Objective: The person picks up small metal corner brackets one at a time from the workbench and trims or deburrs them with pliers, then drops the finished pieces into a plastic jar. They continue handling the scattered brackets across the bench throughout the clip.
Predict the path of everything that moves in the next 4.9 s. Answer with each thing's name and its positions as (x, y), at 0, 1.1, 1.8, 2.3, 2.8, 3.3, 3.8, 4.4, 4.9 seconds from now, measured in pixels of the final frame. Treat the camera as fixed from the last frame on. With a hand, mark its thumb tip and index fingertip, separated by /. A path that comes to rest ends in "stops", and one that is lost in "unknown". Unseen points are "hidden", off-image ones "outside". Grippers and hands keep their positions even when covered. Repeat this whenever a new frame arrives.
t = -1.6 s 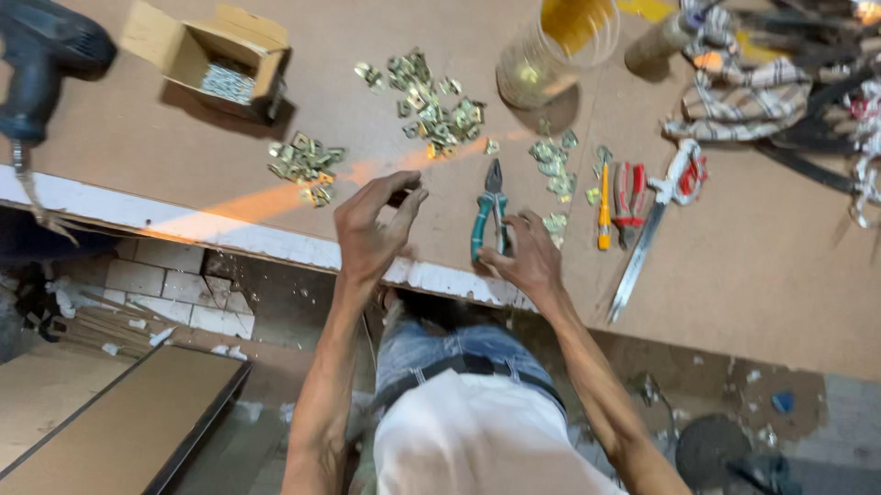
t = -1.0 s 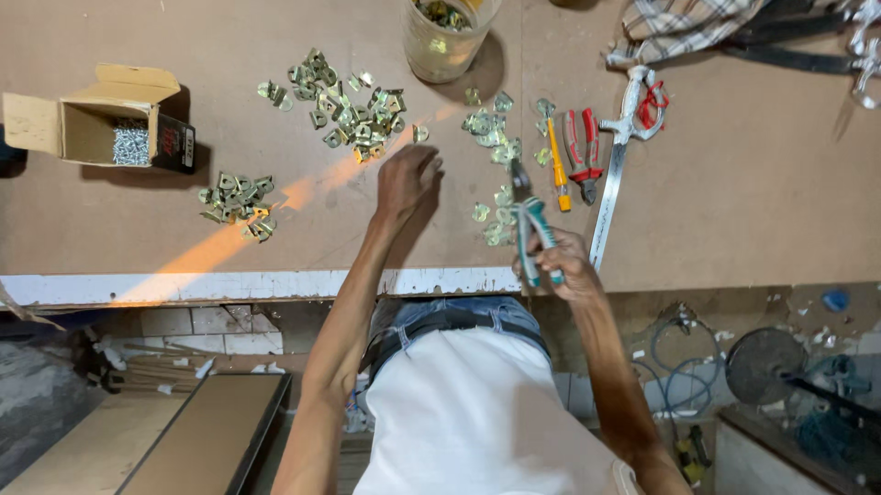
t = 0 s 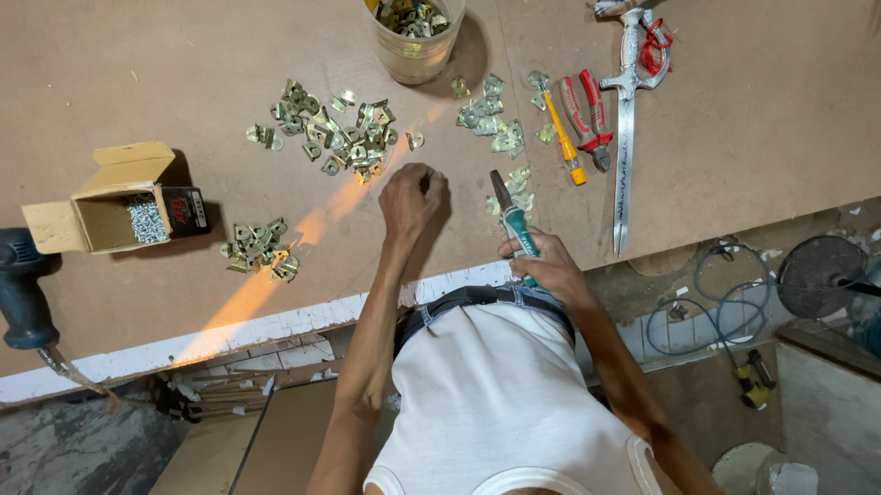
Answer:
teal-handled pliers: (513, 223) (515, 227) (535, 231) (518, 230) (525, 237) (531, 232) (508, 252) stops
small metal corner bracket: hidden (430, 207) (430, 207) (430, 207) (430, 207) (436, 206) (444, 203) (469, 208) (476, 202)
left hand: (440, 174)/(432, 177) (430, 384)/(418, 329) (432, 305)/(427, 271) outside/(411, 455) unknown
right hand: (515, 269)/(504, 254) (516, 277)/(510, 261) (532, 279)/(523, 265) (522, 284)/(511, 268) (523, 288)/(515, 273) (527, 282)/(516, 266) (521, 297)/(500, 273) (527, 288)/(501, 264) (519, 273)/(498, 267)

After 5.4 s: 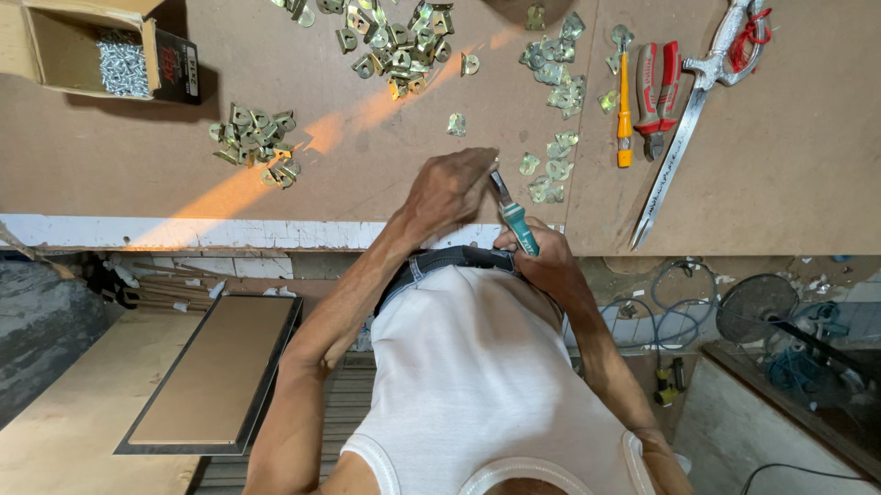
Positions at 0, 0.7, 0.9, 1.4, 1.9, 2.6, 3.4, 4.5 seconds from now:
teal-handled pliers: (512, 213) (542, 203) (544, 201) (526, 203) (516, 209) (517, 209) (517, 207) (534, 201)
small metal corner bracket: (456, 125) (456, 125) (456, 125) (470, 141) (485, 157) (492, 163) (498, 157) hidden
left hand: (484, 174)/(493, 155) (400, 134)/(392, 110) (456, 137)/(456, 113) (452, 143)/(456, 120) (479, 140)/(480, 146) (493, 145)/(489, 153) (493, 142)/(499, 164) (471, 87)/(461, 58)
right hand: (521, 254)/(501, 241) (538, 255)/(522, 230) (541, 251)/(525, 227) (527, 256)/(510, 232) (527, 257)/(509, 228) (529, 247)/(508, 231) (525, 243)/(504, 227) (534, 257)/(517, 233)

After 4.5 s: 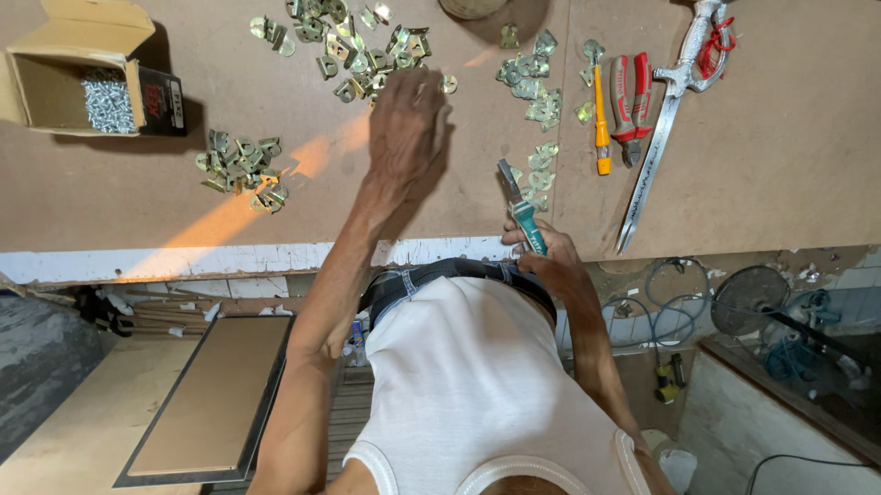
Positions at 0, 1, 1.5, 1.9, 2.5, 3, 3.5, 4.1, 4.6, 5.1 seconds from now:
teal-handled pliers: (520, 210) (537, 202) (537, 202) (526, 214) (523, 215) (515, 220) (510, 228) (543, 203) (612, 216) (553, 232)
small metal corner bracket: hidden (494, 119) (496, 120) (491, 135) (504, 158) (503, 165) hidden hidden (227, 230) (227, 230)
left hand: (452, 104)/(441, 77) (491, 126)/(486, 106) (485, 122)/(489, 118) (476, 147)/(485, 132) (485, 164)/(500, 147) (497, 155)/(506, 153) (478, 193)/(494, 162) (312, 169)/(279, 150) (500, 189)/(498, 170) (495, 160)/(489, 174)
right hand: (524, 265)/(506, 243) (536, 255)/(521, 225) (535, 255)/(522, 222) (531, 273)/(507, 240) (527, 265)/(507, 244) (523, 253)/(503, 244) (518, 264)/(498, 254) (546, 253)/(526, 231) (588, 265)/(583, 231) (554, 281)/(540, 250)

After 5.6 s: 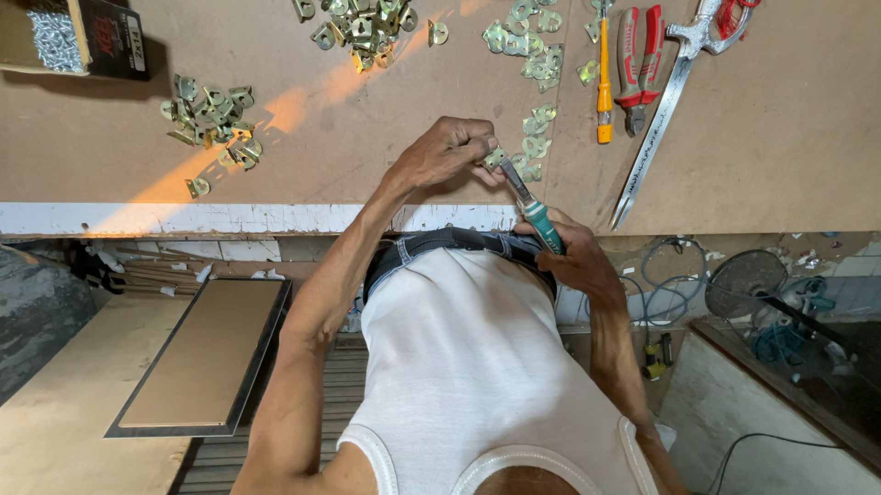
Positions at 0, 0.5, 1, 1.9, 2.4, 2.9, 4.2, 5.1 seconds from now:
teal-handled pliers: (533, 210) (525, 207) (527, 204) (571, 189) (578, 199) (541, 189) (515, 190) (554, 192)
small metal corner bracket: (494, 158) (492, 162) (504, 141) (346, 65) (254, 20) stops
left hand: (492, 143)/(485, 164) (492, 145)/(487, 165) (506, 155)/(510, 145) (455, 79)/(448, 51) (536, 112)/(533, 107) (523, 106)/(532, 110) (487, 123)/(495, 107) (514, 112)/(515, 106)
right hand: (543, 257)/(520, 226) (537, 254)/(513, 229) (533, 238)/(515, 228) (558, 242)/(544, 217) (560, 249)/(551, 220) (533, 239)/(522, 204) (522, 243)/(505, 220) (542, 244)/(532, 213)

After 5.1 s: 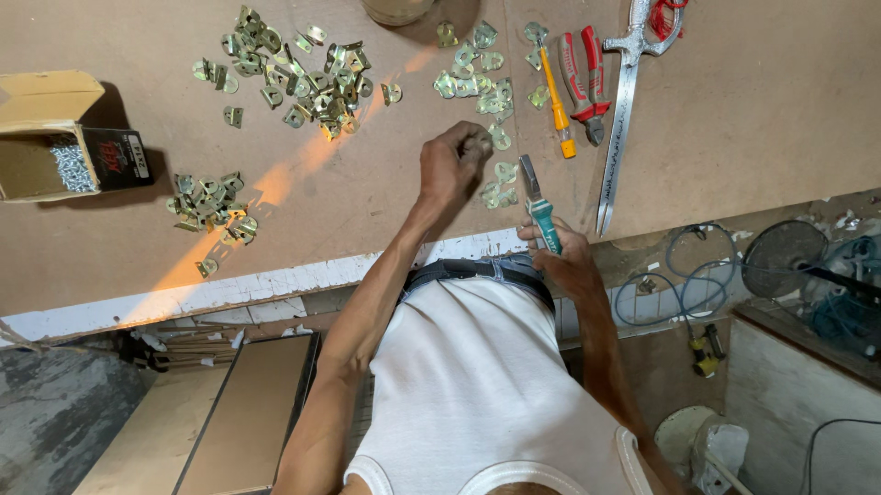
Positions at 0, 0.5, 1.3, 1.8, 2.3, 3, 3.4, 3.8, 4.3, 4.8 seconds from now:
teal-handled pliers: (540, 209) (523, 209) (522, 213) (500, 214) (535, 226) (552, 221) (547, 213) (527, 204) (512, 207) (516, 207)
small metal corner bracket: (485, 142) (496, 150) (504, 160) hidden hidden hidden hidden hidden hidden hidden
small metal corner bracket: hidden hidden hidden hidden hidden hidden hidden (468, 136) (452, 146) (448, 153)
left hand: (484, 143)/(484, 137) (481, 143)/(492, 147) (498, 157)/(505, 149) (469, 160)/(478, 144) (477, 139)/(469, 121) (487, 138)/(476, 120) (476, 140)/(480, 125) (468, 134)/(475, 123) (447, 155)/(456, 122) (457, 158)/(461, 140)
right hand: (539, 260)/(523, 233) (529, 257)/(509, 226) (525, 245)/(507, 235) (512, 265)/(493, 244) (532, 277)/(521, 253) (546, 267)/(539, 244) (539, 261)/(535, 240) (521, 252)/(515, 230) (513, 258)/(500, 236) (516, 258)/(501, 235)

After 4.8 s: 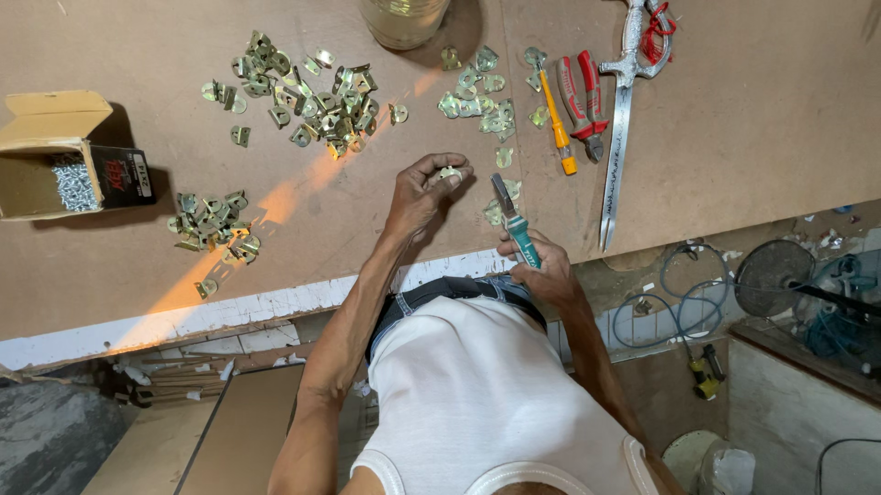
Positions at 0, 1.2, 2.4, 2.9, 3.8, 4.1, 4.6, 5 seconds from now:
teal-handled pliers: (516, 226) (508, 239) (503, 235) (483, 246) (551, 225) (544, 226) (525, 226) (524, 227)
small metal corner bracket: (449, 173) (451, 179) (467, 181) (454, 201) hidden hidden hidden hidden
small metal corner bracket: (504, 157) (504, 157) (504, 157) (504, 157) (498, 147) (496, 144) (495, 172) (493, 175)
left hand: (459, 178)/(462, 160) (440, 168)/(446, 175) (470, 183)/(474, 185) (443, 195)/(446, 182) (501, 172)/(494, 163) (496, 144)/(486, 154) (492, 154)/(487, 178) (495, 161)/(490, 183)
right hand: (518, 276)/(502, 253) (509, 275)/(491, 267) (507, 261)/(493, 259) (499, 293)/(480, 281) (546, 272)/(532, 253) (543, 273)/(525, 250) (528, 270)/(513, 241) (528, 259)/(512, 248)

